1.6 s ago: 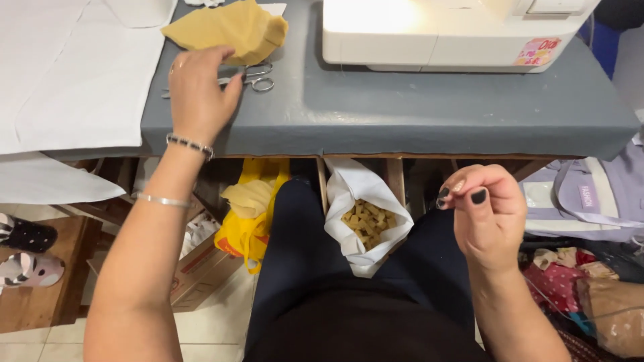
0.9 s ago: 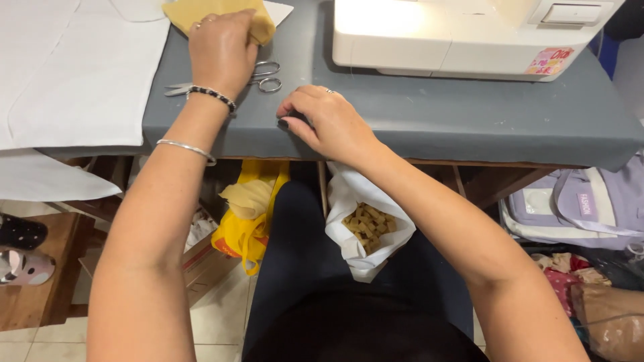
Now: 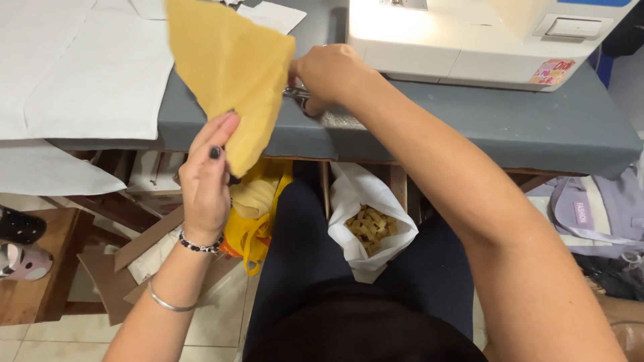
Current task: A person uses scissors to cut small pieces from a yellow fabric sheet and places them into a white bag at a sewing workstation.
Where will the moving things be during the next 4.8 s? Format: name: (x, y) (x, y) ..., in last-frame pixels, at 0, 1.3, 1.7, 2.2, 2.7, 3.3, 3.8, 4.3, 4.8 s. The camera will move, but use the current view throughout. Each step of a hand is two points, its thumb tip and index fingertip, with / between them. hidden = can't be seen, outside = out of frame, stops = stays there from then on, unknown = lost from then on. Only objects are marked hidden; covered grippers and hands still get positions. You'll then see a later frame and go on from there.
yellow fabric sheet: (233, 75) (285, 160) (292, 162) (298, 152) (318, 170) (319, 157) (332, 170) (341, 177) (358, 214)
metal scissors: (296, 93) (374, 236) (377, 219) (379, 220) (383, 227) (381, 215) (386, 219) (385, 199) (376, 211)
left hand: (220, 148)/(234, 120) (353, 196)/(343, 175) (356, 199)/(350, 173) (348, 186)/(339, 157) (358, 196)/(350, 174) (354, 196)/(349, 171) (363, 209)/(354, 182) (369, 221)/(370, 199) (355, 188)/(354, 175)
right hand: (315, 112)/(295, 86) (361, 278)/(371, 230) (365, 260)/(382, 242) (368, 255)/(386, 243) (366, 263)/(381, 239) (369, 254)/(385, 242) (371, 261)/(387, 238) (368, 249)/(387, 234) (382, 287)/(387, 240)

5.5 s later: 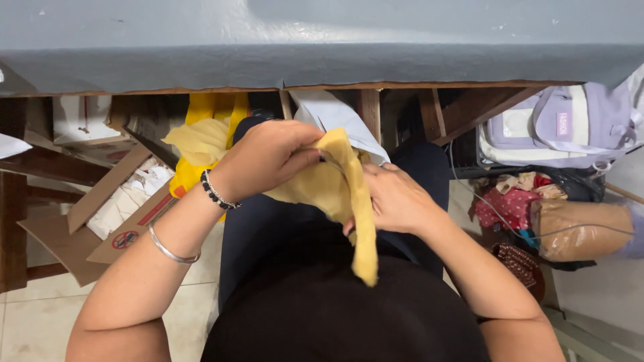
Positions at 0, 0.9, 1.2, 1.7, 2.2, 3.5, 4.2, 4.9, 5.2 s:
yellow fabric sheet: (310, 186) (305, 185) (296, 188) (290, 188) outside hidden hidden hidden hidden
metal scissors: hidden hidden (315, 169) (329, 176) (412, 173) (363, 190) stops
yellow fabric strip: hidden hidden hidden (363, 185) hidden (320, 191) (314, 186) (309, 177) (305, 176)
left hand: (324, 152)/(323, 152) (314, 174)/(337, 163) (316, 180)/(338, 164) (310, 168)/(329, 160) outside (288, 196)/(291, 192) (331, 190)/(330, 181) (328, 180)/(336, 174) (325, 177)/(331, 172)
right hand: (340, 239)/(356, 192) (340, 215)/(355, 183) (337, 215)/(350, 186) (362, 235)/(371, 192) (401, 209)/(411, 198) (365, 212)/(372, 219) (360, 215)/(371, 220) (364, 224)/(376, 222) (362, 222)/(375, 223)

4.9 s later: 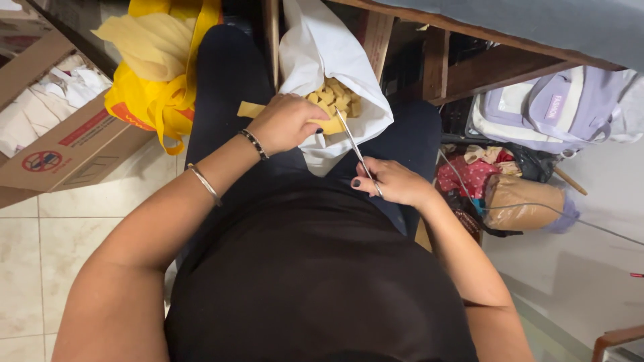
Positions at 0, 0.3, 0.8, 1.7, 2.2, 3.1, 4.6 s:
yellow fabric strip: (294, 119) (288, 116) (295, 122) (310, 123) (314, 112) (325, 119) (312, 112)
left hand: (317, 126)/(327, 120) (312, 121)/(319, 116) (320, 125)/(324, 113) (314, 134)/(323, 116) (312, 121)/(318, 101) (327, 128)/(329, 107) (303, 123)/(310, 104)
right hand: (351, 183)/(362, 181) (349, 180)/(360, 182) (351, 176)/(355, 182) (344, 167)/(351, 180) (349, 167)/(353, 182) (342, 165)/(348, 178) (347, 168)/(353, 183)

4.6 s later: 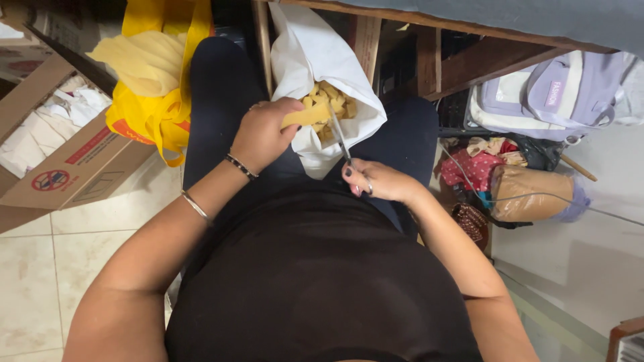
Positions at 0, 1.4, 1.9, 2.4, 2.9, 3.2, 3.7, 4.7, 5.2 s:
metal scissors: (342, 145) (341, 143) (341, 140) (350, 150) (427, 110) outside outside outside outside
yellow fabric strip: (305, 116) (309, 114) (313, 117) (311, 121) (308, 20) outside outside outside outside
left hand: (297, 127)/(302, 107) (309, 121)/(308, 104) (308, 128)/(304, 107) (306, 125)/(307, 114) (270, 54)/(274, 21) outside outside unknown
right hand: (342, 169)/(350, 183) (341, 166)/(349, 183) (335, 162)/(347, 179) (352, 182)/(362, 183) (427, 179)/(436, 140) (531, 15)/outside outside unknown

